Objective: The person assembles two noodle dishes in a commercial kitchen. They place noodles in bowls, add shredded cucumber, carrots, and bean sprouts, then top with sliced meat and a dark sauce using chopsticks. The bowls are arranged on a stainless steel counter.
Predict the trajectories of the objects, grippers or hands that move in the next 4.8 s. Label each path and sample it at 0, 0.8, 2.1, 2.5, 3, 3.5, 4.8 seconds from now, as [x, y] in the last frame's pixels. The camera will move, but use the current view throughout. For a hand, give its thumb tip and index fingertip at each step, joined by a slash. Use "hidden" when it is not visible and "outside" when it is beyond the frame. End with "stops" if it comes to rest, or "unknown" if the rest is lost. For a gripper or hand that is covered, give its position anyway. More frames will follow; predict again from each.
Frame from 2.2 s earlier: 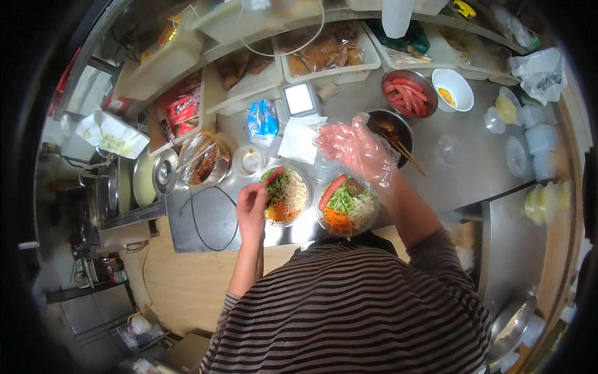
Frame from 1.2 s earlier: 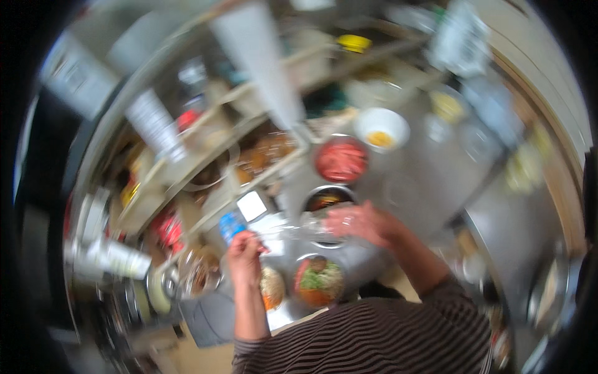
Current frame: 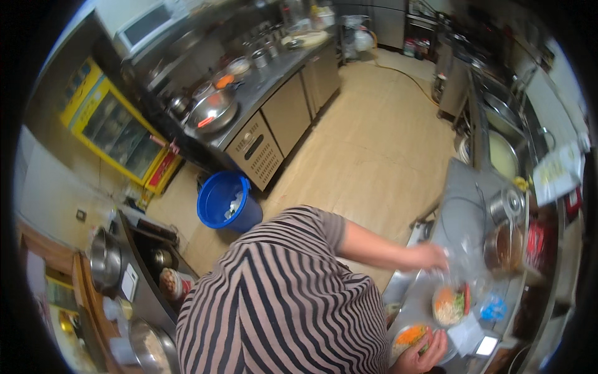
clear noodle bowl with sausage and vegetables: [412, 343] [412, 343] [400, 333] [406, 331] [417, 310] [412, 306] [417, 307]
clear noodle bowl with sausage and vegetables: [451, 305] [451, 305] [451, 305] [455, 295] [464, 277] stops
left hand: [443, 262]/[441, 266] [286, 99]/[284, 100] [424, 281]/[422, 285] [433, 275]/[433, 276] [443, 256]/[440, 260] [425, 276]/[418, 280] [427, 281]/[425, 282]
right hand: [433, 331]/[441, 329] [350, 188]/[355, 186] [374, 356]/[377, 350] [390, 347]/[392, 340] [407, 340]/[412, 334] [403, 348]/[402, 342] [388, 357]/[385, 354]

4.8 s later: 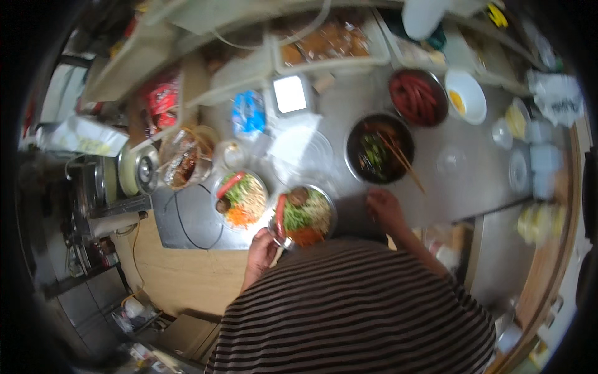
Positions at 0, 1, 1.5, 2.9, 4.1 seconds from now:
clear noodle bowl with sausage and vegetables: [304, 216] [331, 217] stops
pair of wooden chopsticks: [402, 160] [414, 152] [400, 142] [400, 147] [393, 141]
clump of sauced leafy greens: [372, 152] [372, 152] [365, 157] [357, 148] [353, 142]
left hand: [273, 233]/[275, 233] [292, 227]/[289, 231] [293, 225]/[290, 230] [293, 227]/[290, 232] [287, 229]/[293, 229]
right hand: [370, 199]/[370, 200] [420, 146]/[415, 143] [411, 128]/[405, 130] [390, 142]/[386, 140] [392, 132]/[388, 131]

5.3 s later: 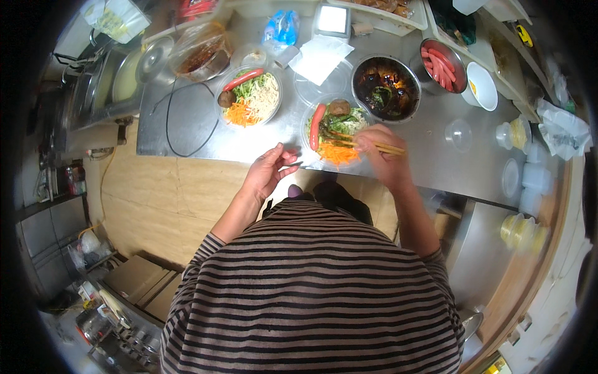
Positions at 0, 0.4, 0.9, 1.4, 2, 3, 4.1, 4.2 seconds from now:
pair of wooden chopsticks: [366, 144] [390, 149] [395, 136] [397, 135] [413, 113] [395, 91] [406, 120] [411, 114]
right hand: [371, 140]/[364, 142] [392, 143]/[388, 146] [395, 132]/[392, 134] [394, 133]/[391, 134] [419, 107]/[414, 105] [403, 81]/[398, 82] [421, 115]/[415, 114] [422, 109]/[416, 108]

